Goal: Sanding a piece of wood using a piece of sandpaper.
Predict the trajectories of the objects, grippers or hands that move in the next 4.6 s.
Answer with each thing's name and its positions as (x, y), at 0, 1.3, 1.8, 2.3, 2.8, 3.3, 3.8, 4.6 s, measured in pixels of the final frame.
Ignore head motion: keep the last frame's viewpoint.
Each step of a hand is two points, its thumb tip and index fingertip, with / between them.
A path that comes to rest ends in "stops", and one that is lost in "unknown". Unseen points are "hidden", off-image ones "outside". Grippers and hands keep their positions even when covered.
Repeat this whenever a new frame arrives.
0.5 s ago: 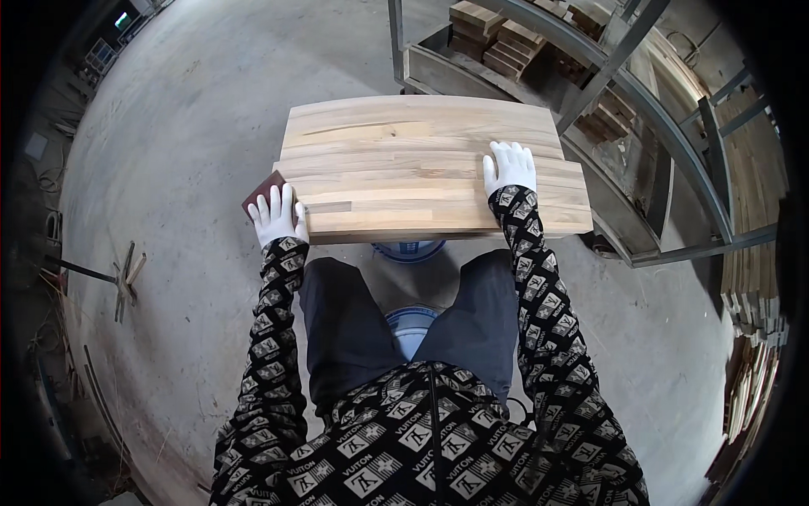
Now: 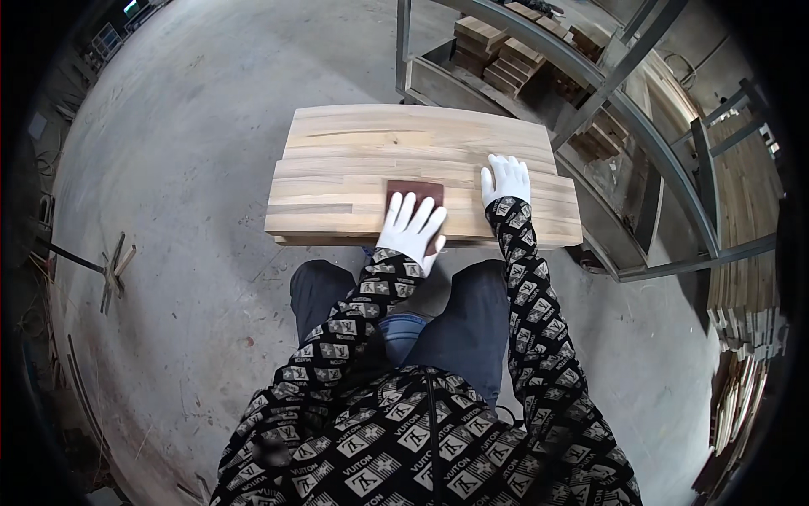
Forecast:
dark red sandpaper: (415, 205) (299, 197) (356, 192) (392, 184) (291, 181) (423, 179) (332, 162) (310, 164)
left hand: (436, 237)/(439, 207) (335, 204)/(324, 178) (385, 217)/(382, 189) (416, 205)/(412, 177) (323, 197)/(319, 173) (442, 205)/(443, 178) (367, 175)/(358, 152) (346, 173)/(335, 150)

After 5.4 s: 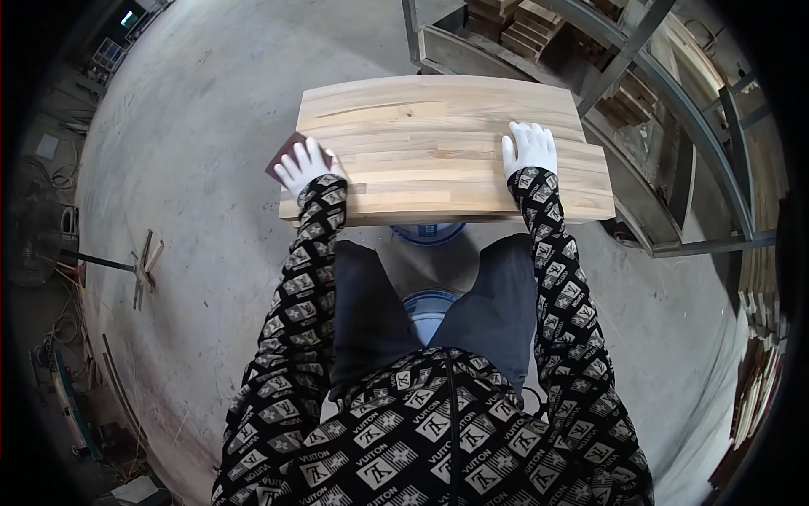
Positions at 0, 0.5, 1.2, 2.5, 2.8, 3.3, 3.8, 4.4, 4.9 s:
dark red sandpaper: (295, 159) (382, 146) (433, 151) (386, 155) (413, 162) (402, 133) (291, 161) (378, 172) (386, 167)
left hand: (333, 154)/(317, 137) (417, 168)/(410, 141) (458, 176)/(457, 146) (426, 178)/(413, 148) (443, 193)/(440, 162) (440, 155)/(429, 128) (331, 170)/(322, 147) (414, 196)/(406, 165) (421, 194)/(418, 165)

